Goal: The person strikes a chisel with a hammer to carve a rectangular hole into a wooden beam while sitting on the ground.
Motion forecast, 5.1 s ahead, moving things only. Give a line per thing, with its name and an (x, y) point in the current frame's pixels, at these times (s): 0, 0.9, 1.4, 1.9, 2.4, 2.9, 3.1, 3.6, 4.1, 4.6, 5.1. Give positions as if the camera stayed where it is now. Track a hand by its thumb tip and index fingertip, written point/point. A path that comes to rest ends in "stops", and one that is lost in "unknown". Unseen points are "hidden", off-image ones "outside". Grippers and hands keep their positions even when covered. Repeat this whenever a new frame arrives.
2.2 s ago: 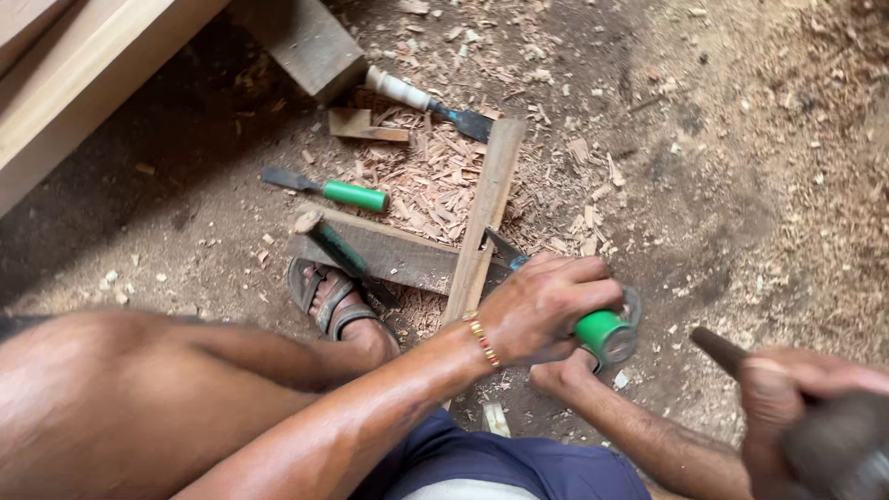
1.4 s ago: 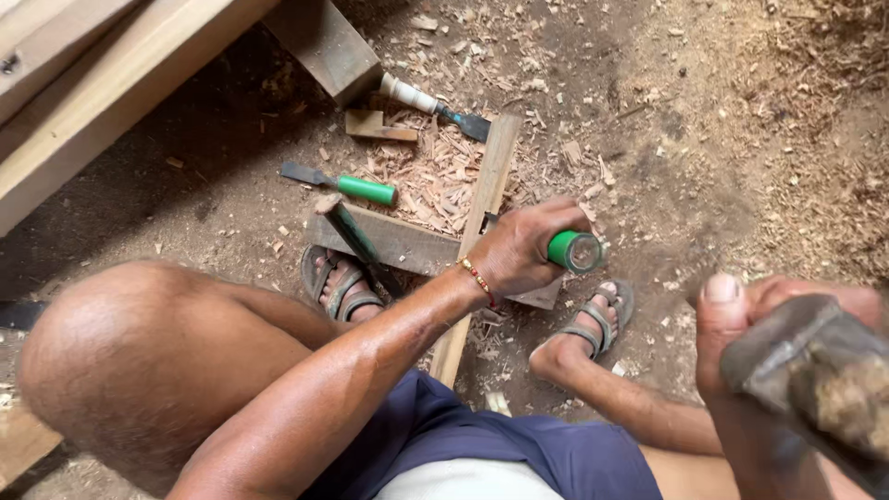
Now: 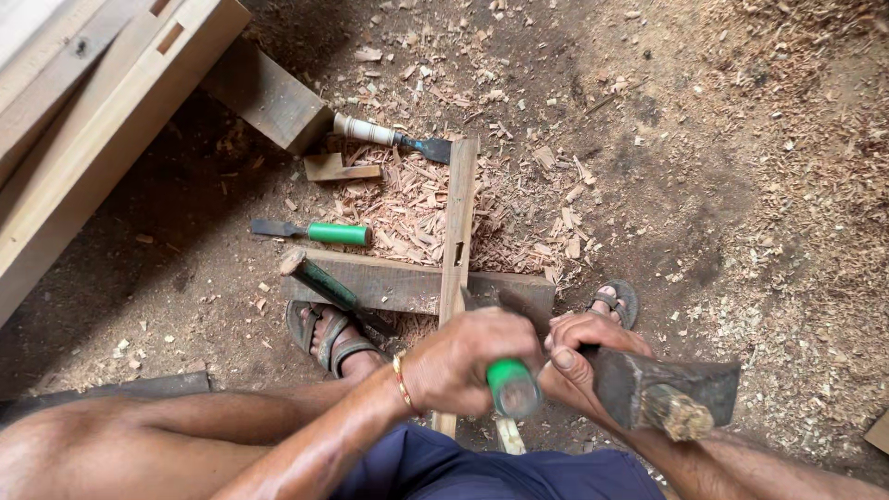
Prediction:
green-handled chisel with pointed blade: (504, 369) (503, 352) (504, 352) (504, 353) (506, 352) (512, 346) (485, 347) (495, 364) (480, 342) (493, 346) (490, 306)
adze-style hammer with wooden handle: (653, 386) (657, 394) (660, 394) (662, 395) (663, 395) (660, 395) (658, 401) (661, 428) (665, 435) (604, 428) (625, 357)
left hand: (518, 394)/(529, 372) (516, 383)/(530, 357) (511, 385)/(530, 361) (515, 387)/(531, 359) (515, 387)/(534, 358) (541, 376)/(536, 348) (512, 383)/(506, 352) (505, 396)/(516, 362) (505, 380)/(501, 341) (518, 376)/(516, 347) (513, 345)/(525, 325)
right hand: (543, 353)/(562, 349) (542, 361)/(564, 350) (542, 365)/(562, 352) (544, 364)/(563, 353) (545, 364)/(565, 354) (549, 364)/(566, 356) (546, 370)/(565, 364) (599, 391)/(625, 372) (614, 407)/(635, 372) (591, 400)/(595, 363) (574, 367)/(578, 347)

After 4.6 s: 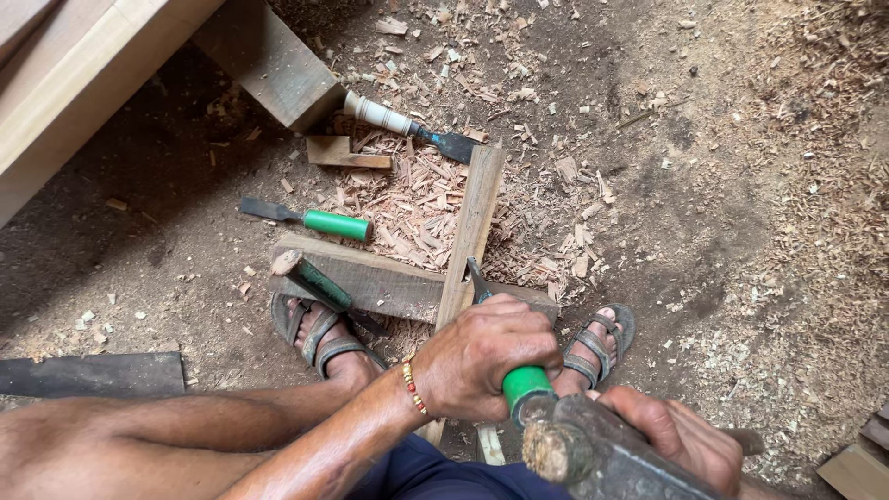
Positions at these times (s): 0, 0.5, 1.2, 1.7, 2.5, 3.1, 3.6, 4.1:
green-handled chisel with pointed blade: (517, 367) (516, 324) (502, 301) (510, 285) (531, 249) (467, 243) (444, 252) (460, 248)
adze-style hammer with wooden handle: (625, 458) (658, 391) (656, 395) (601, 360) (780, 462) (663, 354) (663, 350) (643, 336)
left hand: (541, 401)/(543, 371) (537, 367)/(552, 347) (508, 317)/(534, 293) (518, 320)/(536, 302) (564, 262)/(573, 241) (486, 267)/(493, 243) (457, 271)/(452, 247) (487, 264)/(479, 244)
right hand: (612, 427)/(619, 390) (601, 395)/(609, 376) (601, 366)/(604, 362) (592, 369)/(589, 363) (620, 398)/(654, 371) (571, 341)/(573, 324) (563, 338)/(567, 322) (544, 336)/(554, 322)

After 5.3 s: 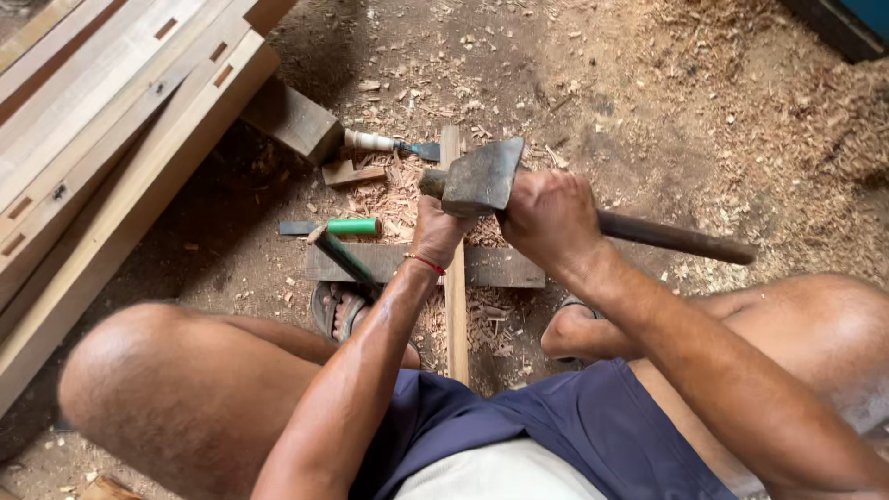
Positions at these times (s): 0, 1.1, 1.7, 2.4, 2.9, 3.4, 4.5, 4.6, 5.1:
green-handled chisel with pointed blade: hidden (444, 157) (441, 171) (380, 140) (409, 159) (438, 170) (453, 217) (455, 220) hidden
adze-style hammer with wooden handle: (493, 183) (673, 186) (643, 152) (633, 260) (620, 297) (603, 251) (591, 229) (508, 206) (510, 238)
left hand: (484, 192)/(481, 182) (467, 173)/(468, 153) (467, 182)/(464, 162) (422, 151)/(394, 124) (441, 172)/(427, 135) (460, 189)/(460, 161) (488, 224)/(491, 202) (483, 233)/(484, 223) (488, 245)/(491, 224)
right hand: (513, 184)/(520, 200) (552, 191)/(583, 158) (561, 193)/(584, 150) (541, 265)/(560, 256) (522, 287)/(523, 280) (515, 253)/(518, 253) (537, 218)/(536, 199) (533, 215)/(531, 212) (519, 225)/(525, 218)

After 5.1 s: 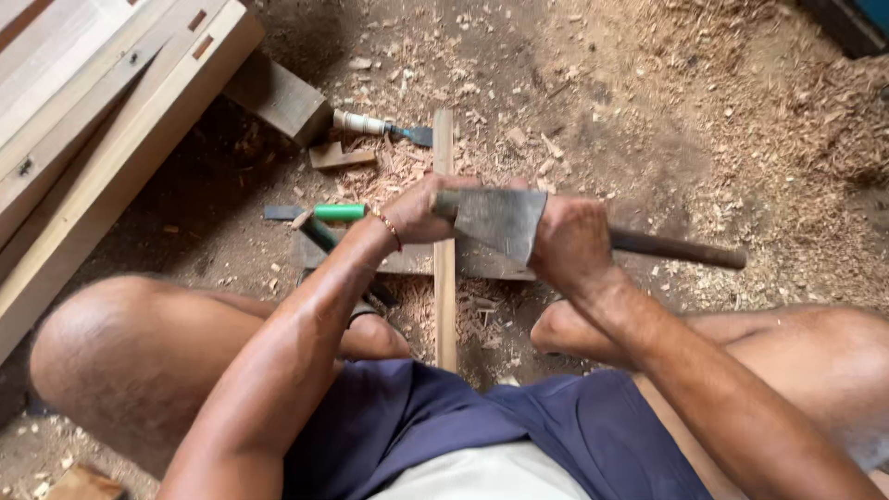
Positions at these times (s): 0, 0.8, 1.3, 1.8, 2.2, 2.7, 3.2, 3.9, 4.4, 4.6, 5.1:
green-handled chisel with pointed blade: hidden hidden hidden (371, 147) (374, 89) stops
adze-style hammer with wooden handle: (507, 222) (551, 213) (542, 208) (613, 195) (645, 182) (629, 201) (622, 204) (602, 207) (600, 208) (595, 201) (518, 162)
dark chisel with worn wooden top: (321, 235) (321, 235) (321, 235) (321, 235) (371, 253) (426, 153) (406, 102) (423, 147) (429, 151) (435, 161) (445, 182)
left hand: (485, 229)/(489, 208) (483, 221)/(499, 189) (468, 213)/(480, 207) (375, 116)/(344, 94) (375, 242)/(349, 215) (415, 151)/(413, 114) (457, 91)/(429, 66) (447, 183)/(444, 166) (449, 190)/(448, 171) (460, 193)/(459, 180) (485, 211)/(470, 169)
right hand: (516, 209)/(522, 201) (519, 201)/(529, 191) (531, 204)/(539, 205) (540, 196)/(550, 192) (581, 187)/(582, 190) (563, 209)/(563, 204) (557, 213)/(555, 200) (533, 221)/(537, 211) (530, 224)/(534, 212) (523, 213)/(532, 211) (507, 190)/(522, 183)

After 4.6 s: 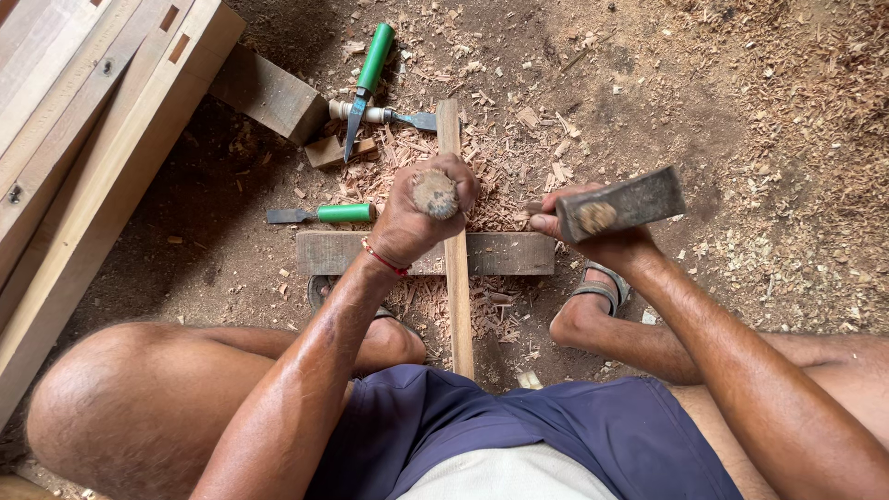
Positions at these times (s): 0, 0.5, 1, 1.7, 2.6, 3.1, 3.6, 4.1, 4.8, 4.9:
adze-style hammer with wooden handle: (615, 207) (530, 186) (547, 173) (522, 168) (846, 90) (761, 95) (696, 104) (536, 174) (486, 226) (517, 230)
dark chisel with worn wooden top: (436, 197) (450, 212) (461, 225) hidden (430, 194) (428, 212) (452, 210) hidden hidden hidden
left hand: (466, 214)/(464, 203) (495, 230)/(477, 182) (495, 232)/(495, 222) (499, 222)/(491, 186) (474, 192)/(464, 169) (455, 228)/(453, 215) (479, 223)/(475, 211) (515, 198)/(505, 176) (493, 189)/(486, 198) (486, 206)/(479, 185)
right hand: (535, 222)/(545, 218) (519, 219)/(536, 210) (517, 212)/(529, 205) (515, 210)/(531, 218) (681, 109)/(757, 43) (641, 144)/(685, 95) (570, 181)/(594, 134) (532, 190)/(540, 179) (518, 222)/(493, 160) (519, 229)/(515, 185)

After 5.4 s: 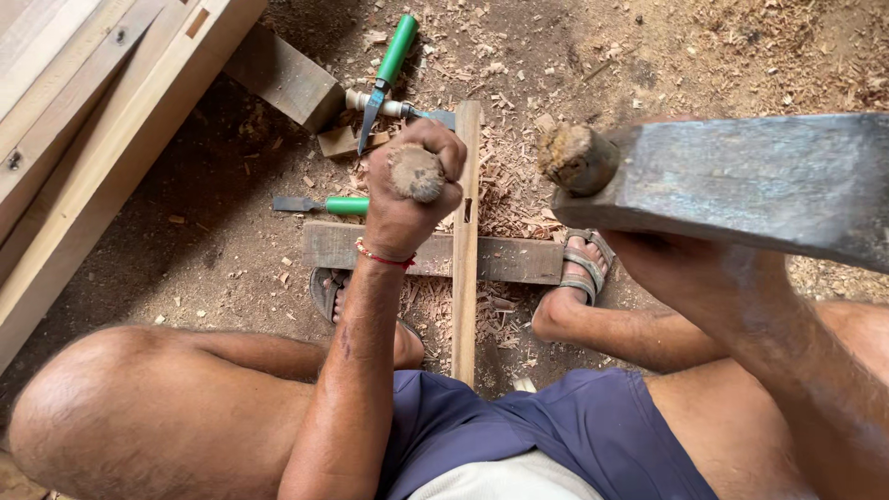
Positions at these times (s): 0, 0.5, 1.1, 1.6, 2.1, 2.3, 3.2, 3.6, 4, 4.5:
adze-style hammer with wooden handle: (715, 183) (709, 187) (670, 183) (604, 242) (541, 235) (572, 256) (717, 166) (709, 201) (700, 208) (692, 209)
dark chisel with worn wooden top: (421, 176) (445, 188) (467, 192) hidden hidden hidden (414, 172) (452, 191) (464, 198) (483, 207)
left hand: (454, 183)/(450, 174) (470, 203)/(472, 192) (492, 211)/(490, 197) (519, 236)/(508, 215) (506, 214)/(504, 207) (514, 238)/(509, 221) (474, 172)/(457, 169) (510, 194)/(485, 188) (512, 202)/(494, 196) (522, 231)/(507, 200)
right hand: (605, 211)/(612, 189) (603, 229)/(607, 214) (583, 229)/(588, 210) (518, 294)/(524, 206) (521, 276)/(531, 209) (528, 282)/(532, 218) (594, 220)/(598, 187) (596, 279)/(595, 251) (598, 280)/(601, 258) (587, 287)/(599, 256)

